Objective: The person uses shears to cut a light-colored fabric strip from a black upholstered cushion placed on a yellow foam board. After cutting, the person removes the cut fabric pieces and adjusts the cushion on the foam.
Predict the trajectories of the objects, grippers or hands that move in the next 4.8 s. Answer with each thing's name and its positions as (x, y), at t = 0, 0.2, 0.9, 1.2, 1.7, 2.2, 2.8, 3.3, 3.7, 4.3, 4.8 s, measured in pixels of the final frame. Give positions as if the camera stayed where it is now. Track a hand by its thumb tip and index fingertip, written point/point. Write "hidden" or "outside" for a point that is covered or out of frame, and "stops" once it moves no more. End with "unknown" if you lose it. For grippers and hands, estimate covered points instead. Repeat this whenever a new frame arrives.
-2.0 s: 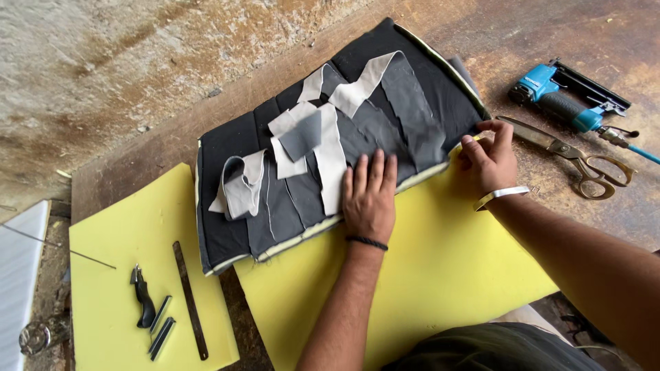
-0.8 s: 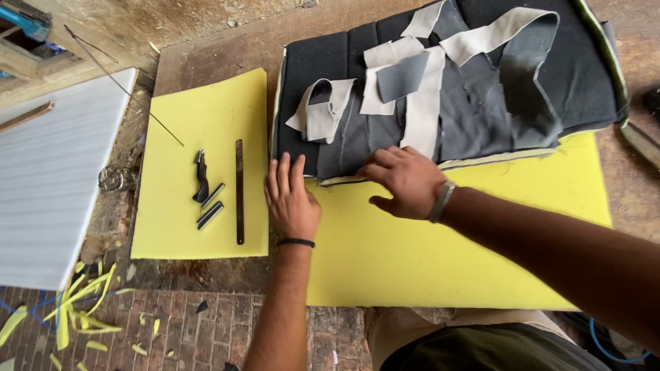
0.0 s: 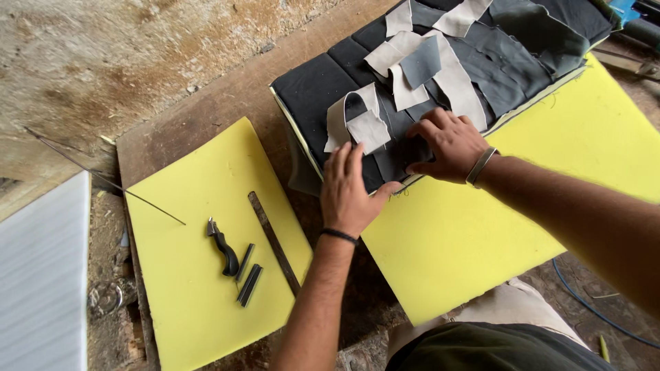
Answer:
black upholstered cushion with attached fabric strips: (433, 82) (438, 82) (425, 72) (435, 70) (439, 67) (434, 62) (426, 68) (436, 61) (439, 59) (436, 64) (447, 57)
left hand: (390, 185)/(357, 147) (404, 180)/(363, 132) (396, 171)/(356, 127) (405, 173)/(353, 123) (400, 164)/(364, 120) (392, 165)/(360, 112) (427, 152)/(395, 91) (432, 142)/(401, 85) (432, 141)/(402, 83) (430, 139)/(407, 85) (529, 94)/(491, 47)
right hand: (411, 173)/(407, 139) (419, 179)/(408, 132) (412, 161)/(399, 121) (419, 169)/(397, 117) (415, 160)/(406, 119) (405, 164)/(400, 113) (452, 137)/(436, 69) (450, 128)/(438, 70) (463, 132)/(442, 69) (465, 121)/(453, 61) (551, 67)/(554, 88)

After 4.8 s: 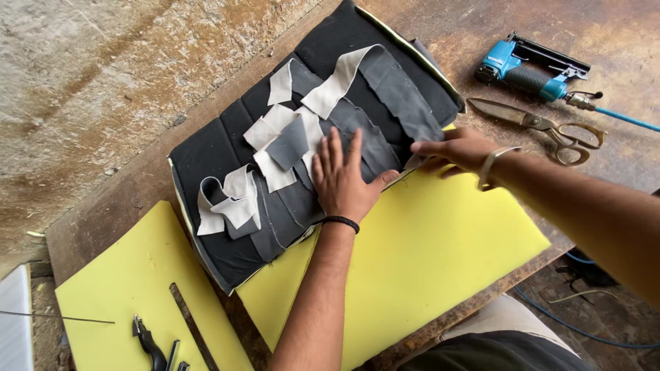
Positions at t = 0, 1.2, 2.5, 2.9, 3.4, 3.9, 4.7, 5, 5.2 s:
black upholstered cushion with attached fabric strips: (315, 144) (316, 133) (306, 149) (305, 143) (296, 149) (301, 156) (296, 143) stops
left hand: (395, 174)/(353, 130) (378, 177)/(342, 143) (261, 253)/(249, 236) (259, 257)/(251, 241) (241, 258)/(227, 246) (257, 262)/(220, 244) (294, 246)/(247, 208) (293, 235)/(247, 203) (287, 244)/(242, 204)
right hand: (415, 142)/(428, 156) (412, 156)/(439, 158) (292, 245)/(254, 208) (296, 247)/(251, 199) (302, 245)/(256, 209) (297, 245)/(273, 220) (302, 240)/(272, 198) (294, 232)/(269, 195) (297, 233)/(269, 194)

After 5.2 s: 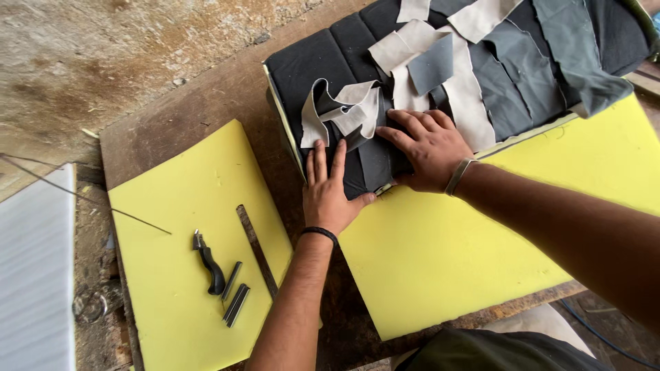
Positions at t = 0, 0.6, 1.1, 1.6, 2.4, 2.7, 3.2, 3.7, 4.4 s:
black upholstered cushion with attached fabric strips: (443, 77) (453, 80) (460, 80) (452, 79) (447, 78) (443, 80) (444, 81) (450, 80) (456, 72)
left hand: (379, 194)/(347, 135) (375, 195)/(340, 136) (552, 119)/(539, 87) (546, 133)/(510, 71) (539, 126)/(521, 70) (528, 157)/(515, 69) (507, 140)/(511, 70) (515, 138)/(523, 66) (457, 165)/(426, 85)
right hand: (401, 183)/(385, 129) (407, 183)/(392, 137) (585, 98)/(580, 106) (552, 116)/(561, 135) (557, 126)/(542, 91) (558, 133)/(547, 94) (545, 131)/(541, 97) (546, 130)/(543, 96) (482, 153)/(464, 84)

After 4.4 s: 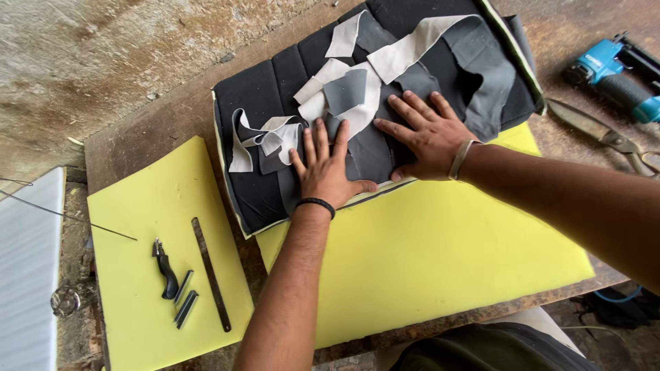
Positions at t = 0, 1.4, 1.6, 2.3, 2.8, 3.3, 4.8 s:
black upholstered cushion with attached fabric strips: (366, 108) (360, 122) (356, 120) (361, 109) (374, 105) (379, 112) (371, 122)
left hand: (376, 191)/(343, 119) (341, 207)/(311, 146) (329, 211)/(312, 147) (400, 179)/(393, 116) (401, 165)/(393, 108) (465, 163)/(455, 93) (371, 212)/(353, 150)
right hand: (394, 181)/(373, 119) (368, 194)/(360, 139) (385, 187)/(370, 131) (413, 173)/(396, 118) (428, 161)/(409, 126) (484, 150)/(447, 116) (417, 204)/(390, 149)

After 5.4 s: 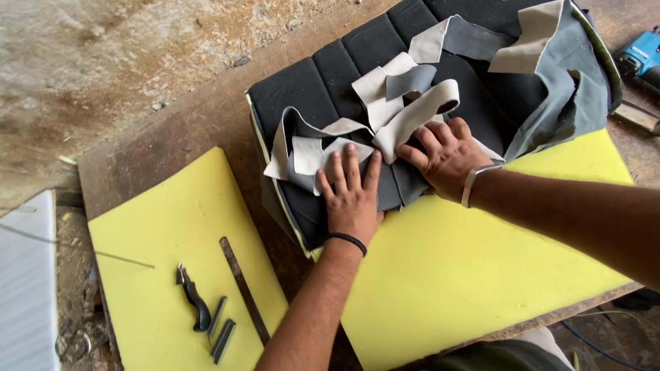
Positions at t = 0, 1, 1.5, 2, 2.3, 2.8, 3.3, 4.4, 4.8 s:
black upholstered cushion with attached fabric strips: (423, 113) (396, 134) (425, 115) (434, 111) (436, 95) (460, 88) (439, 92) (431, 104) (403, 111)
left hand: (380, 210)/(375, 152) (341, 238)/(311, 185) (374, 234)/(370, 202) (434, 185)/(429, 118) (428, 188)/(428, 115) (477, 166)/(462, 116) (541, 89)/(529, 76) (541, 120)/(587, 48) (539, 168)/(554, 117)
right hand: (427, 180)/(400, 148) (362, 220)/(338, 180) (444, 212)/(439, 185) (473, 174)/(457, 127) (463, 172)/(439, 128) (563, 172)/(566, 143) (590, 112)/(596, 82) (575, 113)/(610, 95) (562, 111)/(595, 86)

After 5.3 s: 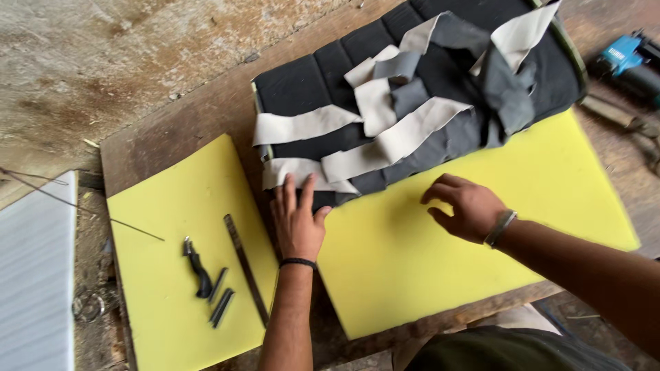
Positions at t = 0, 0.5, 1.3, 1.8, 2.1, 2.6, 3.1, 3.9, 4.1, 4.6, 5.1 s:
black upholstered cushion with attached fabric strips: (412, 103) (422, 104) (422, 97) (418, 92) (418, 92) (418, 92) (418, 92) (446, 83) (449, 88) (433, 88) (429, 103)
left hand: (327, 210)/(308, 178) (286, 221)/(290, 215) (332, 193)/(325, 165) (306, 93)/(306, 58) (401, 118)/(387, 109) outside (442, 128)/(437, 120) (495, 18)/outside outside (423, 61)/(414, 50) (321, 247)/(318, 239)
right hand: (432, 209)/(427, 196) (367, 214)/(356, 197) (399, 247)/(384, 227) (455, 190)/(445, 170) (514, 106)/(506, 80) (581, 151)/(573, 137) (493, 105)/(496, 83) (526, 1)/outside outside outside (374, 179)/(370, 155)

